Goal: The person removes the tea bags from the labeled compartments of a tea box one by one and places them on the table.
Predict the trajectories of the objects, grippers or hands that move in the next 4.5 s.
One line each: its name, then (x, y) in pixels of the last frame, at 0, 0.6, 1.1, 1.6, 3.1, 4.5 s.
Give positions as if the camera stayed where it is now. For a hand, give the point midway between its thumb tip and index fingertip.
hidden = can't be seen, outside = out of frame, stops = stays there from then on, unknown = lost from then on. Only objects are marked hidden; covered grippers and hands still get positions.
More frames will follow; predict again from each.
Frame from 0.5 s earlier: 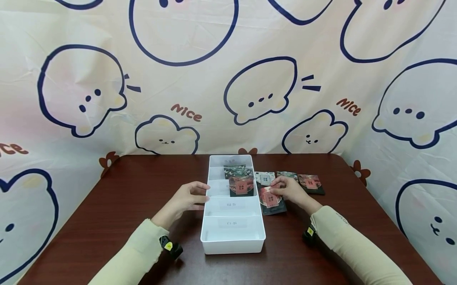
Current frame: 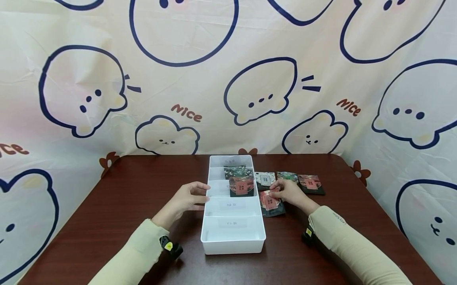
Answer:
right hand: (265, 191) (266, 194) (267, 195) (267, 194) (238, 171) (238, 181)

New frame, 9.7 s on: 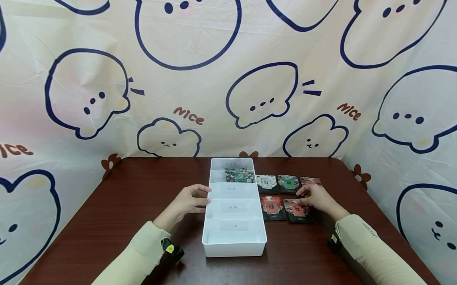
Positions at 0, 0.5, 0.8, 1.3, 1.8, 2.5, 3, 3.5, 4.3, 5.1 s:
teal floral tea bag: (241, 177) (241, 177) (241, 177) (241, 177) (241, 177) (241, 177) (241, 176) (242, 175) (243, 163) (261, 159)
right hand: (292, 198) (282, 168) (268, 157) (247, 158) (240, 164) (237, 172) (238, 173) (239, 168) (243, 155) (262, 148)

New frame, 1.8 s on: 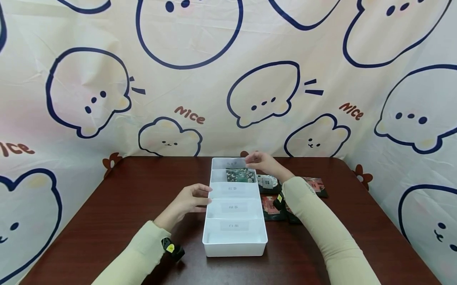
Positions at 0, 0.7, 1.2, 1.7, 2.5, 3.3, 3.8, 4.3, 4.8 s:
teal floral tea bag: (242, 177) (242, 177) (242, 176) (243, 175) (244, 163) (262, 159) (288, 175) (314, 187) (328, 204)
right hand: (241, 164) (238, 172) (239, 173) (240, 168) (244, 154) (263, 148) (290, 161) (313, 175) (323, 190)

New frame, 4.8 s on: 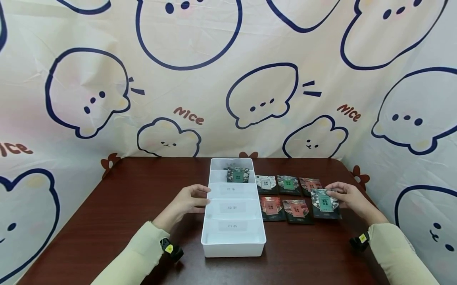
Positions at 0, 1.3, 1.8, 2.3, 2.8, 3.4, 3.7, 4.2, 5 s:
right hand: (321, 190) (318, 202) (318, 202) (319, 189) (295, 161) (248, 158) (240, 162) (236, 166) (237, 171)

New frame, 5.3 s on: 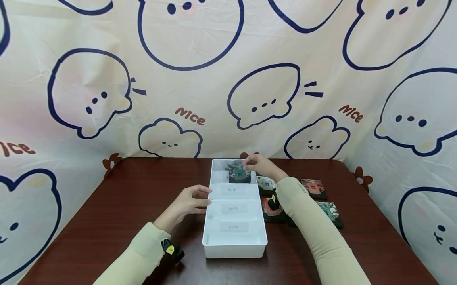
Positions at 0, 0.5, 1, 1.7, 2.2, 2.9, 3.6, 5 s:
teal floral tea bag: (240, 173) (246, 160) (269, 168) (290, 210) (282, 231) (280, 240) (279, 243) (280, 244)
right hand: (238, 167) (245, 149) (271, 155) (288, 195) (277, 215) (273, 226) (272, 230) (274, 171)

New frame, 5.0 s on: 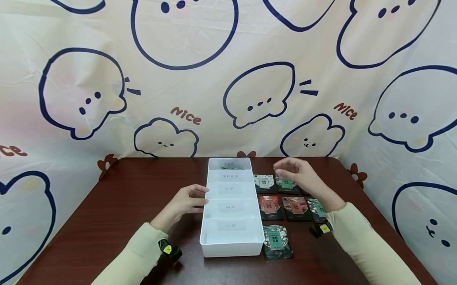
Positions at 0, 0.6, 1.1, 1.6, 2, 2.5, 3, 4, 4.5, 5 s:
bright green tea bag: (231, 167) (231, 167) (231, 167) (231, 167) (231, 167) (230, 167) (231, 167) (235, 161) (247, 149) (264, 159)
right hand: (271, 170) (240, 151) (231, 161) (231, 167) (232, 170) (232, 170) (232, 167) (236, 154) (250, 138) (266, 148)

